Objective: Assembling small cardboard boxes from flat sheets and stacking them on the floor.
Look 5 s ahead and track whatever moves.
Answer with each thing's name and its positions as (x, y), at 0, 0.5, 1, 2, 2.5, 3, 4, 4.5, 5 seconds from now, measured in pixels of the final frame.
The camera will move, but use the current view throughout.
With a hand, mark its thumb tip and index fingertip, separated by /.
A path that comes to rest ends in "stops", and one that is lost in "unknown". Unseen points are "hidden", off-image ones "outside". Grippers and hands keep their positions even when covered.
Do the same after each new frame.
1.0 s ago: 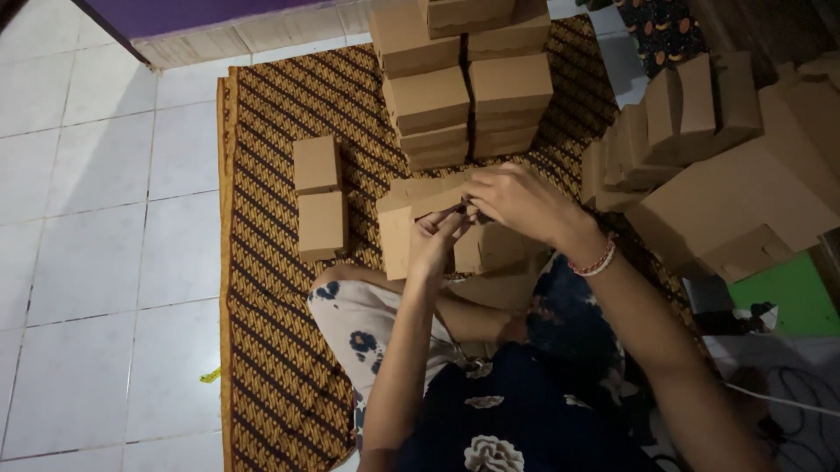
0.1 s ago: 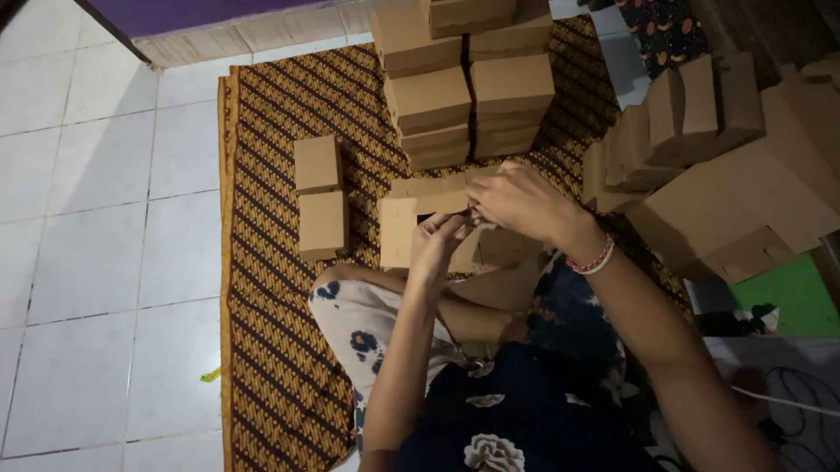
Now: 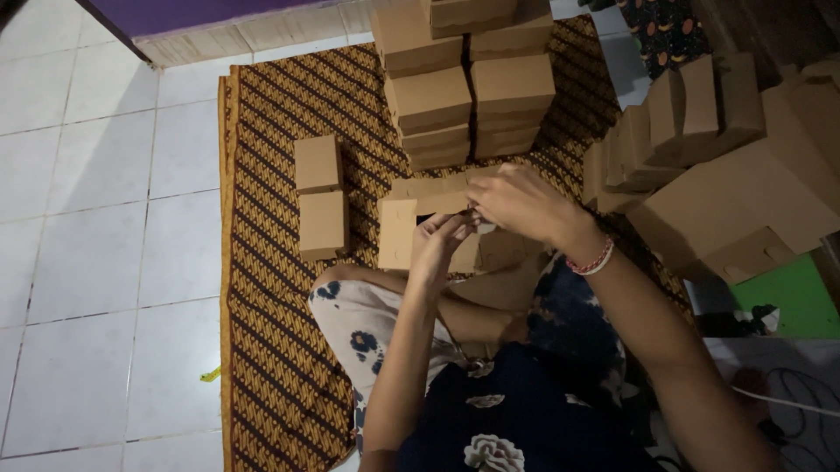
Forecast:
brown cardboard box: (449, 233) (443, 231) (451, 227) (473, 225) (470, 230) (481, 206) (452, 223) (434, 231) (417, 231)
left hand: (466, 219)/(466, 216) (451, 210)/(448, 225) (428, 205)/(415, 232) (411, 210)/(413, 208) (406, 206)/(412, 201) (329, 225)/(333, 207) (378, 208)/(388, 206) (375, 212)/(385, 208) (367, 227)/(370, 215)
right hand: (477, 205)/(478, 194) (470, 221)/(478, 220) (513, 210)/(503, 185) (523, 204)/(528, 163) (528, 205)/(520, 161) (555, 193)/(561, 151) (521, 226)/(518, 188) (505, 235)/(475, 206) (481, 247)/(451, 222)

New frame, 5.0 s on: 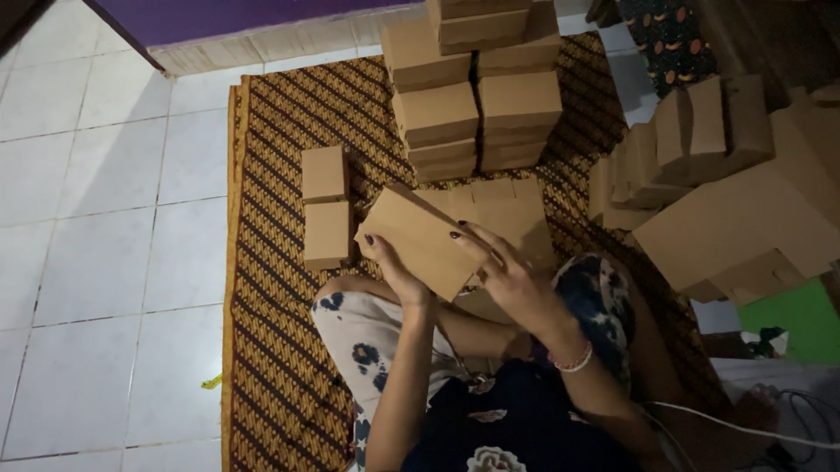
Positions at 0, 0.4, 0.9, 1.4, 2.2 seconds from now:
brown cardboard box: (420, 241) (419, 241) (462, 226) (464, 219) (486, 109)
left hand: (371, 236)/(374, 225) (369, 254)/(385, 227) (391, 233)/(384, 197) (417, 233)/(404, 200) (439, 322)/(439, 299)
right hand: (484, 259)/(454, 234) (465, 290)/(456, 230) (521, 253)/(491, 244) (501, 255)/(534, 217) (531, 115)/(555, 122)

